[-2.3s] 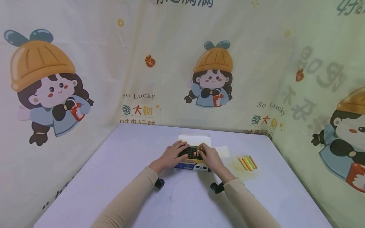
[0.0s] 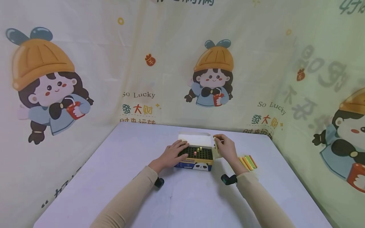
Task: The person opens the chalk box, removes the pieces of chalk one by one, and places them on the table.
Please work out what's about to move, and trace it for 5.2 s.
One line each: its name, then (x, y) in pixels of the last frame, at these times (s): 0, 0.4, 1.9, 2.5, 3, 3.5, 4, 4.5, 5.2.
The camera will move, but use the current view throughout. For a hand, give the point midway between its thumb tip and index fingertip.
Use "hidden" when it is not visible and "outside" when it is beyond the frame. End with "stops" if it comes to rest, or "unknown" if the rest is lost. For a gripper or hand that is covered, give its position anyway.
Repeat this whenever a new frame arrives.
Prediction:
pale cream chalk stick: (216, 146) (223, 147) (240, 161) stops
pink chalk stick: (195, 153) (195, 153) (195, 153) (195, 153) (195, 153) (195, 153) (195, 153) (195, 153) (206, 140)
right hand: (216, 138) (223, 138) (239, 155) (240, 151) (224, 137) (203, 147) (195, 154) (194, 153) (204, 137)

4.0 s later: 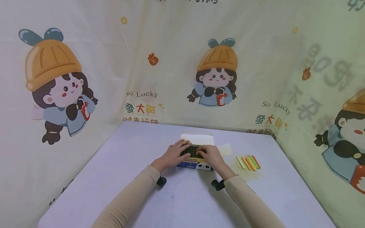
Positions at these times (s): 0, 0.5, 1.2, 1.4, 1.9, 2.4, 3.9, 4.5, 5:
pink chalk stick: (198, 153) (198, 152) (208, 140) (216, 140) (234, 145) hidden (237, 161) stops
right hand: (197, 154) (197, 153) (207, 136) (215, 135) (232, 138) (236, 155) (201, 146) (199, 150) (200, 145)

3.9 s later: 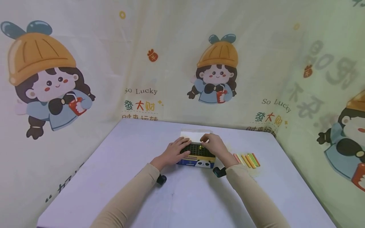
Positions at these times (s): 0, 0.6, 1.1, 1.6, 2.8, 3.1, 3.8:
yellow chalk stick: (200, 147) (200, 147) (200, 145) (206, 135) (236, 157) stops
right hand: (201, 144) (199, 148) (200, 143) (209, 129) (233, 149) (233, 153) (219, 132)

